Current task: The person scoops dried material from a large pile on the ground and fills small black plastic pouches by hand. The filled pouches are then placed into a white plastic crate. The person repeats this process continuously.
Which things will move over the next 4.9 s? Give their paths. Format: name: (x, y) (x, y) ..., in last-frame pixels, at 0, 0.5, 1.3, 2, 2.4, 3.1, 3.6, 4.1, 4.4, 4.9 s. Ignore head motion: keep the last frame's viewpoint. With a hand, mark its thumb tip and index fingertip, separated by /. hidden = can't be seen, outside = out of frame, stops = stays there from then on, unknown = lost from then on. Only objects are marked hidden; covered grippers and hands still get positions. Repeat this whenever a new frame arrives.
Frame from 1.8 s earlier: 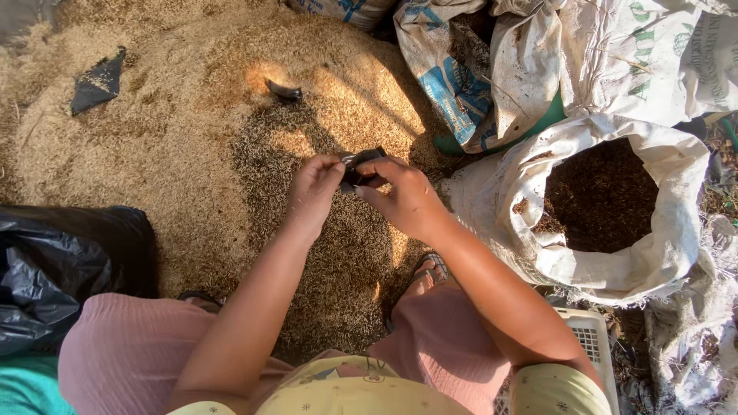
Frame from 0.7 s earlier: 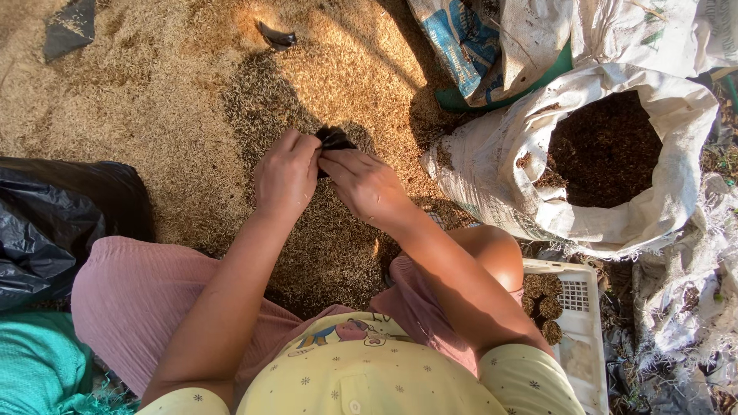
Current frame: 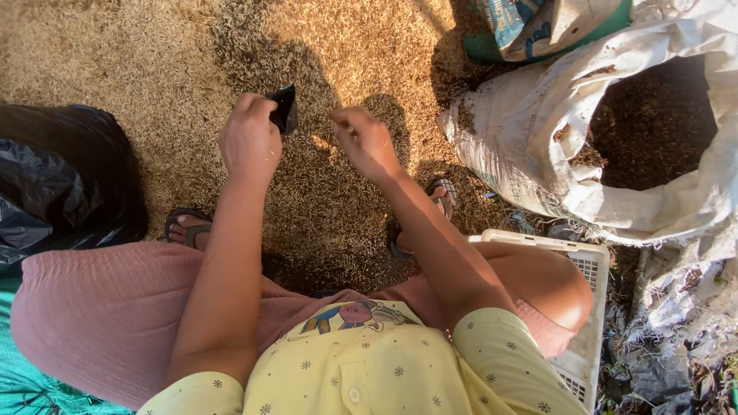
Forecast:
small black plastic pouch: (283, 110) (257, 66) (287, 110) (276, 65) (263, 51) (258, 55) (256, 56) (257, 55) (261, 61) (307, 75)
left hand: (266, 120)/(272, 110) (251, 107)/(253, 96) (272, 137)/(278, 125) (257, 111)/(262, 94) (251, 102)/(253, 83) (250, 106)/(253, 88) (246, 107)/(249, 89) (249, 107)/(252, 89) (252, 111)/(257, 93) (279, 112)/(284, 97)
right hand: (333, 139)/(327, 132) (320, 194)/(305, 170) (343, 130)/(355, 114) (360, 87)/(375, 87) (291, 209)/(290, 184) (334, 121)/(351, 73) (333, 115)/(350, 88) (322, 148)/(328, 144) (351, 53)/(357, 46) (368, 115)/(371, 80)

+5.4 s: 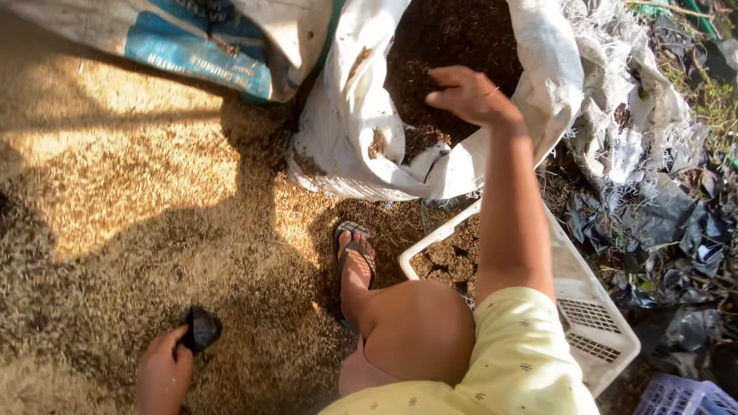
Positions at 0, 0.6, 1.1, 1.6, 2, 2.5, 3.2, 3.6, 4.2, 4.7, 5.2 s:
small black plastic pouch: (201, 329) (215, 336) (223, 334) (173, 379) stops
left hand: (181, 347)/(181, 332) (194, 353)/(198, 334) (216, 349)/(205, 333) (144, 320)/(129, 316) (152, 309)/(111, 325) (163, 260)/(147, 270) (150, 281)/(155, 295) (108, 277)/(100, 288) (94, 281)/(73, 294) (126, 256)/(119, 264) (139, 282)/(116, 288)
right hand: (431, 102)/(435, 78) (395, 120)/(410, 90) (447, 91)/(473, 81) (240, 162)/(240, 138) (219, 221)/(239, 190) (176, 235)/(210, 222) (203, 253)/(228, 244) (153, 202)/(175, 160) (128, 221)/(172, 177) (172, 237)/(185, 229) (179, 309)/(150, 300)

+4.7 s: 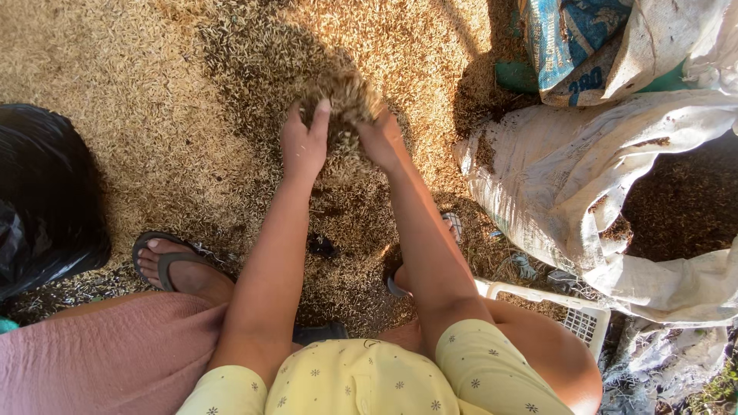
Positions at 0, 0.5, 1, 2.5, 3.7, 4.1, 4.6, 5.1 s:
small black plastic pouch: (321, 244) (321, 244) (321, 244) (299, 172) (287, 166) (284, 163) (288, 164) (296, 168)
left hand: (330, 105)/(299, 100) (302, 129)/(274, 115) (340, 148)/(308, 131) (269, 173)/(266, 168) (271, 173)/(274, 166) (271, 171)/(273, 163) (279, 172)/(282, 155) (279, 167)/(281, 152)
right hand: (358, 118)/(363, 118) (312, 178)/(301, 152) (344, 152)/(364, 117) (337, 166)/(335, 133) (357, 191)/(396, 158) (318, 194)/(323, 156) (367, 123)/(370, 104) (437, 65)/(430, 70)

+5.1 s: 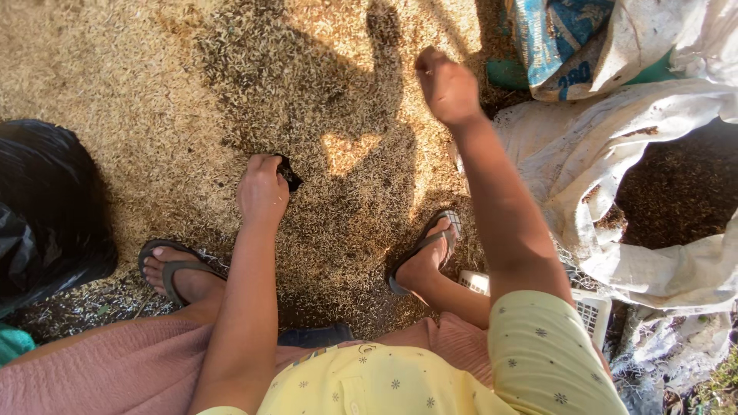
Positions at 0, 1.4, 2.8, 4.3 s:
small black plastic pouch: (287, 174) (308, 177) (326, 284) (291, 181)
left hand: (275, 173)/(276, 157) (302, 181)/(299, 164) (309, 282)/(307, 267) (282, 194)/(277, 175)
right hand: (427, 63)/(420, 68) outside (338, 311)/(332, 285) (317, 139)/(321, 92)

